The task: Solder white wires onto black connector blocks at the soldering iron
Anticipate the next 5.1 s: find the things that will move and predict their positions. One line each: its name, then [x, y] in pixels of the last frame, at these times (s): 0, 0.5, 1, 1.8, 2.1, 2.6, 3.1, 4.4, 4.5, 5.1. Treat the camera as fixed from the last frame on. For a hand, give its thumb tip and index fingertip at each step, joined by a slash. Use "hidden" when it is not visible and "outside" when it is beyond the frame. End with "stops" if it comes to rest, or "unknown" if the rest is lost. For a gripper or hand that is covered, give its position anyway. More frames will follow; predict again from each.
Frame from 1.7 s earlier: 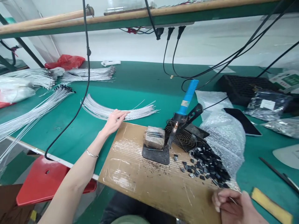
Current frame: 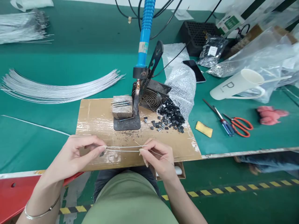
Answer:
pair of white wires: [70, 135] [78, 135] [80, 136] [92, 132] stops
thin silver solder wire: [155, 153] [159, 152] [154, 153] [168, 137] [149, 147] [157, 143] [153, 143] [151, 138] stops
left hand: [104, 149]/[104, 154] [108, 150]/[107, 156] [119, 150]/[121, 145] [135, 139]/[132, 142] [134, 137]/[132, 140] [134, 136]/[132, 140] [133, 136]/[132, 141] [134, 139]/[132, 143] [135, 139]/[132, 144] [135, 138]/[133, 142]
right hand: [140, 151]/[143, 157] [144, 149]/[148, 156] [140, 150]/[141, 156] [179, 133]/[160, 139] [160, 143]/[144, 157] [145, 137]/[140, 136] [139, 138]/[137, 138] [140, 137]/[138, 140] [140, 138]/[138, 140] [140, 137]/[138, 137]

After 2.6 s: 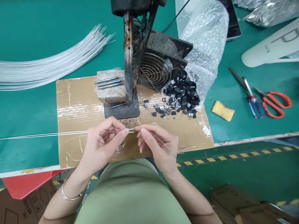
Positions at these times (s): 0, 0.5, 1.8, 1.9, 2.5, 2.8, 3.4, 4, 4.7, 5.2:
pair of white wires: [65, 133] [64, 133] [63, 133] [63, 133] [63, 134] [63, 134] [62, 135] [62, 136] [62, 139] [60, 140]
thin silver solder wire: [159, 139] [154, 140] [151, 133] [150, 134] [150, 133] [150, 134] [149, 133] [149, 133] [152, 136] [155, 138]
right hand: [142, 131]/[136, 130] [134, 134]/[132, 133] [136, 133]/[134, 135] [135, 134]/[133, 136] [135, 132]/[132, 133] [135, 131]/[133, 133] [136, 129]/[134, 133] [136, 129]/[134, 133] [170, 132]/[148, 134] unknown

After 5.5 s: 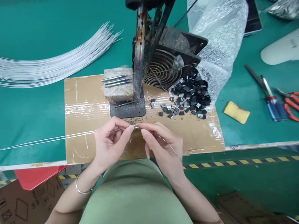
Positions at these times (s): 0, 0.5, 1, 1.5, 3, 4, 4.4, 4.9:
pair of white wires: [68, 136] [70, 136] [69, 135] [70, 135] [67, 117] [37, 147] stops
thin silver solder wire: [163, 139] [160, 136] [161, 133] [164, 135] [202, 125] [206, 127] [216, 129] [216, 127]
left hand: [132, 128]/[130, 131] [133, 128]/[130, 133] [132, 130]/[131, 133] [133, 132]/[131, 135] [129, 132]/[129, 136] [122, 128]/[124, 123] [75, 77]/[73, 74] [63, 59]/[58, 64]
right hand: [142, 131]/[137, 128] [140, 131]/[137, 129] [140, 131]/[138, 130] [140, 132]/[140, 133] [236, 118]/[201, 130] [224, 124]/[188, 117] [240, 119]/[195, 119] [234, 114]/[195, 119]

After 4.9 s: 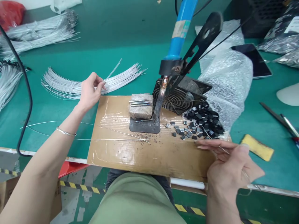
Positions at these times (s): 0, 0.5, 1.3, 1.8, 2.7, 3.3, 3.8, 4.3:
small bunch of white wires: [96, 86] [90, 94] [96, 126] [93, 125] [94, 128] [97, 133] [98, 134] [98, 135]
thin silver solder wire: [231, 155] [238, 159] [169, 159] [170, 157] [171, 159] [178, 151] [171, 155] [173, 154]
left hand: [106, 82]/[102, 85] [102, 91]/[99, 93] [125, 144]/[124, 150] [121, 141]/[120, 146] [128, 149]/[129, 148] [148, 150]/[145, 156] [147, 148]/[145, 153] [147, 146]/[146, 152]
right hand: [247, 145]/[210, 144] [263, 152]/[217, 146] [147, 155]/[149, 157] [150, 152]/[152, 157] [151, 155]/[153, 162] [163, 147]/[161, 154] [154, 150]/[152, 150] [158, 149]/[154, 148]

